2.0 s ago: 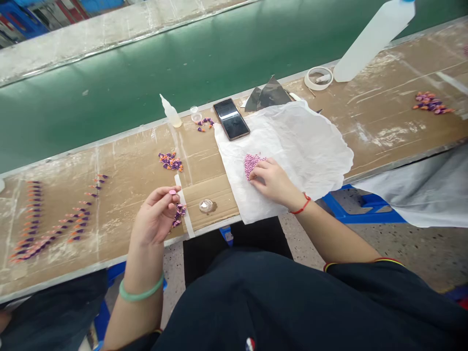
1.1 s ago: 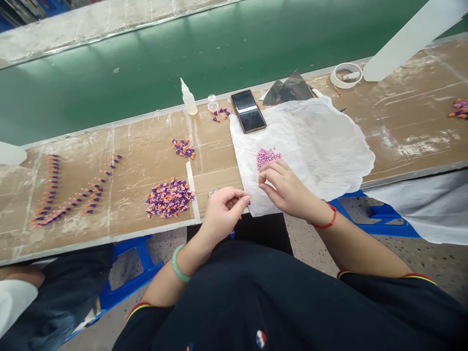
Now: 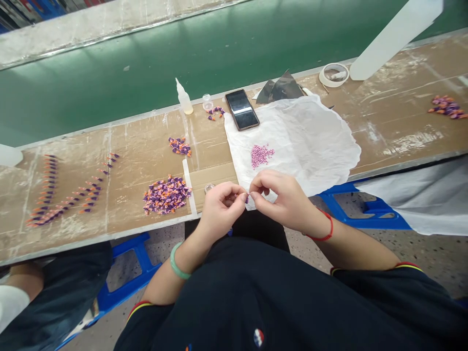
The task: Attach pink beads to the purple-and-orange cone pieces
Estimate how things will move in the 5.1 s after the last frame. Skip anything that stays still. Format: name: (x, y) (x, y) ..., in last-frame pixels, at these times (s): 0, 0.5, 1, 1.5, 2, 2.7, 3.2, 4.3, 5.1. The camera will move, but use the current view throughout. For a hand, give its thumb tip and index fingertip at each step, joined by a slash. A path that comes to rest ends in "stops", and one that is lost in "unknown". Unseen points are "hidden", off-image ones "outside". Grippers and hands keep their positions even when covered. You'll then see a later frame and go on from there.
purple-and-orange cone piece: (246, 198) (240, 200) (204, 207) (200, 208) (193, 205) (197, 209) (197, 208) hidden hidden
left hand: (245, 195)/(245, 203) (242, 196)/(239, 203) (205, 208)/(204, 208) (203, 211)/(201, 210) (194, 208)/(193, 208) (197, 213)/(195, 211) (197, 211)/(194, 210) (173, 182)/(173, 179) (169, 158)/(177, 157)
right hand: (254, 193)/(258, 200) (248, 194)/(251, 200) (221, 185)/(224, 191) (210, 187)/(216, 188) (200, 196)/(206, 197) (205, 207)/(208, 210) (205, 206)/(207, 214) (252, 172)/(252, 175) (273, 165)/(273, 167)

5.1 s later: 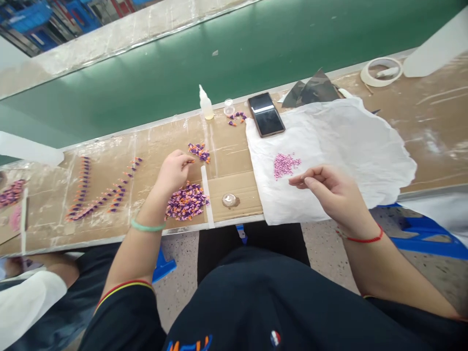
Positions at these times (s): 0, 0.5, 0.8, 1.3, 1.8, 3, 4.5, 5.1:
purple-and-orange cone piece: hidden hidden (234, 212) (262, 210) (267, 210) (261, 224) (212, 218) (218, 224)
left hand: (188, 163)/(195, 162) (219, 191)/(214, 195) (237, 212)/(231, 213) (262, 206)/(262, 213) (266, 211)/(267, 220) (257, 220)/(259, 231) (213, 223)/(210, 220) (220, 231)/(215, 228)
right hand: (302, 179)/(301, 181) (298, 178)/(297, 180) (293, 174)/(294, 179) (287, 186)/(289, 192) (273, 206)/(275, 218) (266, 221)/(268, 228) (221, 209)/(228, 212) (224, 223)/(231, 228)

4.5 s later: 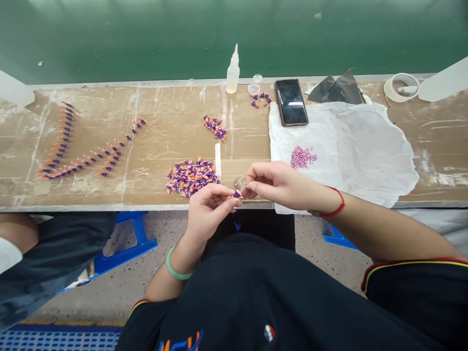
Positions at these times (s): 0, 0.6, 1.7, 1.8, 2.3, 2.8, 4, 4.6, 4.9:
purple-and-orange cone piece: (237, 195) (249, 201) (252, 202) (243, 196) (209, 133) (217, 127) hidden hidden hidden
purple-and-orange cone piece: hidden hidden hidden hidden hidden hidden (254, 200) (257, 209) (271, 207)
left hand: (241, 200)/(232, 197) (251, 209)/(243, 205) (254, 210)/(248, 209) (243, 200)/(240, 198) (212, 140)/(210, 138) (214, 134)/(218, 130) (254, 199)/(250, 199) (258, 205)/(251, 210) (273, 203)/(269, 210)
right hand: (248, 187)/(255, 192) (257, 201)/(264, 207) (261, 201)/(266, 209) (269, 191)/(267, 194) (303, 164)/(300, 170) (320, 164)/(314, 169) (298, 171)/(295, 177) (292, 169)/(289, 174) (296, 171)/(296, 177)

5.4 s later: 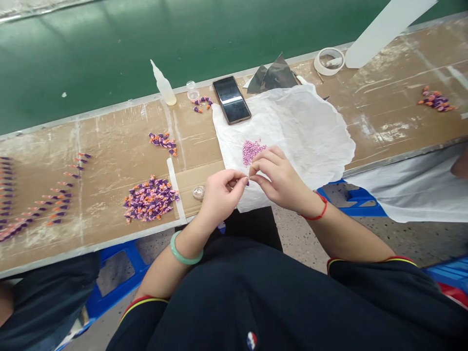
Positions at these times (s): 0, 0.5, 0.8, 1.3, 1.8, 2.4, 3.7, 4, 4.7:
purple-and-orange cone piece: (246, 181) (250, 171) (253, 174) (227, 183) (184, 216) (176, 214) (175, 224) (167, 231) (143, 251)
left hand: (246, 179)/(247, 185) (250, 170)/(249, 175) (254, 171)/(250, 176) (230, 184)/(225, 184) (184, 217)/(183, 217) (176, 217)/(176, 215) (172, 234)/(168, 229) unknown
right hand: (252, 174)/(253, 181) (261, 163)/(259, 167) (259, 170)/(260, 175) (248, 175)/(252, 183) (201, 188)/(207, 190) (193, 193)/(201, 195) (182, 219)/(189, 227) unknown

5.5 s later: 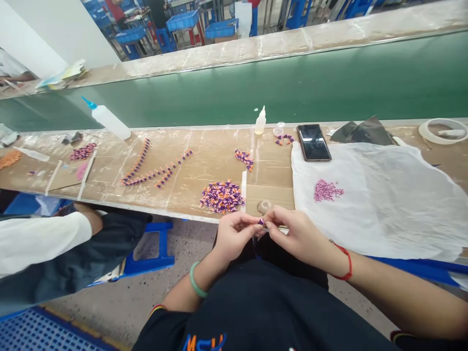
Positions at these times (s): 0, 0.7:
purple-and-orange cone piece: (261, 222) (244, 167)
left hand: (267, 226)/(260, 226) (237, 169)/(240, 170)
right hand: (267, 224)/(271, 231) (320, 206)/(318, 214)

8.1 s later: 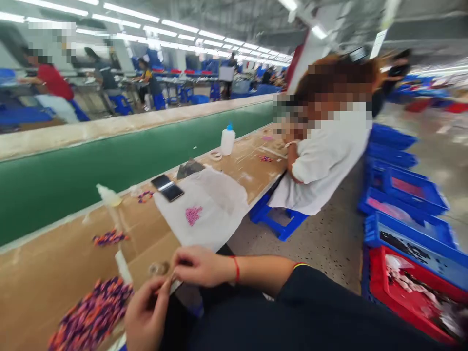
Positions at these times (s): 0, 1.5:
left hand: (168, 283)/(171, 289) (149, 310)/(147, 315)
right hand: (177, 276)/(180, 275) (160, 265)/(164, 266)

